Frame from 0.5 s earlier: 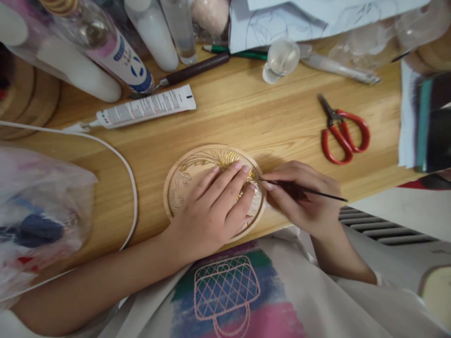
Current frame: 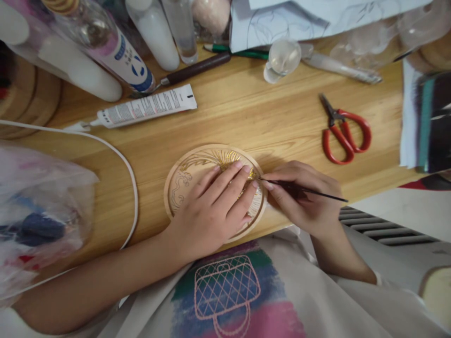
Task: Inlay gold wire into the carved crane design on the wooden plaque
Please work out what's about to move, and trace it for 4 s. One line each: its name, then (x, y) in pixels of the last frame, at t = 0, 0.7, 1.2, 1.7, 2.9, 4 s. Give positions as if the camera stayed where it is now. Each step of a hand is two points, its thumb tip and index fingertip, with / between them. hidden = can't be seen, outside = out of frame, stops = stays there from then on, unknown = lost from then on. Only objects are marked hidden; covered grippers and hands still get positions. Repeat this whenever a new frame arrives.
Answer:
black tweezers: (302, 189) (303, 187) (304, 186) (304, 189) (294, 191) (287, 205)

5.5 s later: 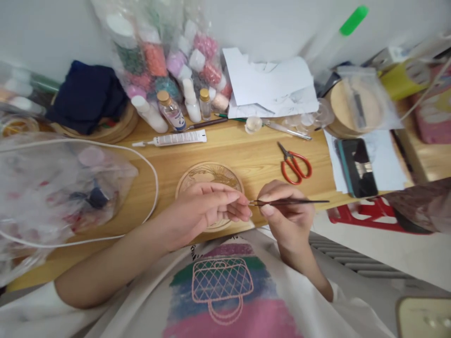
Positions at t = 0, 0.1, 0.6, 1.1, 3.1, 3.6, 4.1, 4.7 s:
black tweezers: (290, 202) (296, 214) (325, 302) outside (283, 204) (279, 205) (273, 207) (270, 211)
left hand: (244, 197)/(247, 204) (246, 206)/(252, 215) (273, 287)/(265, 279) (263, 292)/(241, 278) (151, 266)/(145, 278) unknown
right hand: (260, 206)/(260, 203) (262, 216)/(263, 213) (271, 276)/(280, 290) (302, 302)/(312, 317) (260, 202)/(261, 199) (256, 204)/(258, 201) (253, 204)/(252, 201) (250, 202)/(251, 196)

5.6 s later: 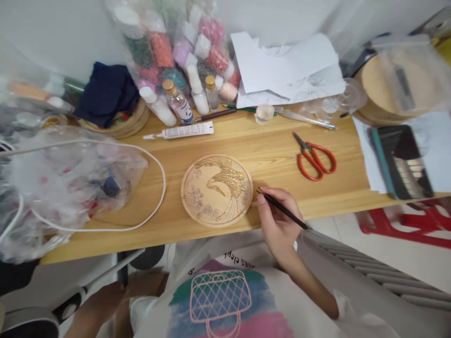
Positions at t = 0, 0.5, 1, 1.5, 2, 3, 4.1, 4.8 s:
black tweezers: (283, 209) (282, 211) (277, 210) (265, 207) stops
right hand: (260, 199)/(261, 193) (259, 201)/(261, 194) (256, 201)/(258, 193) (254, 199)/(252, 183) stops

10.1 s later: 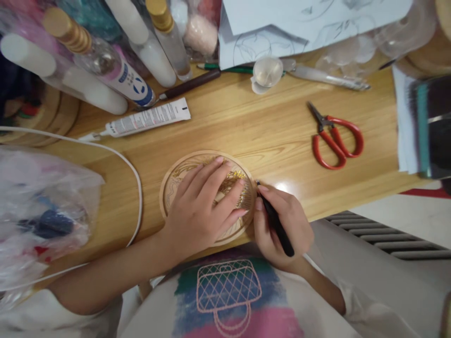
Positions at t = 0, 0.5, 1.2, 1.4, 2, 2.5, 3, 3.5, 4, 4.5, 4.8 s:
black tweezers: (276, 222) (275, 221) (274, 218) (276, 215) (277, 208) (277, 209) stops

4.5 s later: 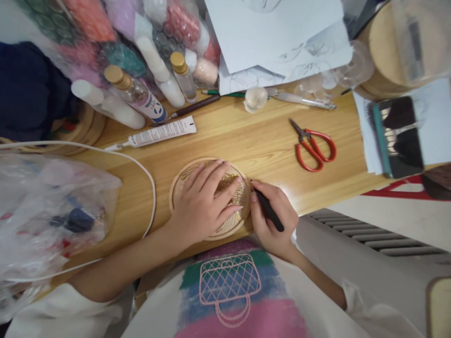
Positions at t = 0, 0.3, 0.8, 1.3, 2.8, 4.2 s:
black tweezers: (267, 207) (267, 207) (267, 208) (276, 195) (264, 162) (267, 165)
round wooden plaque with crane design: (210, 199) (210, 199) (210, 199) (212, 199) (211, 204) (215, 207)
left hand: (238, 202)/(238, 181) (235, 204)/(237, 184) (237, 204)/(239, 184) (213, 175)/(213, 161) (189, 158)/(190, 164) (196, 162)/(195, 167)
right hand: (253, 200)/(250, 186) (253, 200)/(250, 186) (253, 200)/(250, 186) (258, 191)/(255, 181) (270, 155)/(259, 150) (254, 108)/(253, 117)

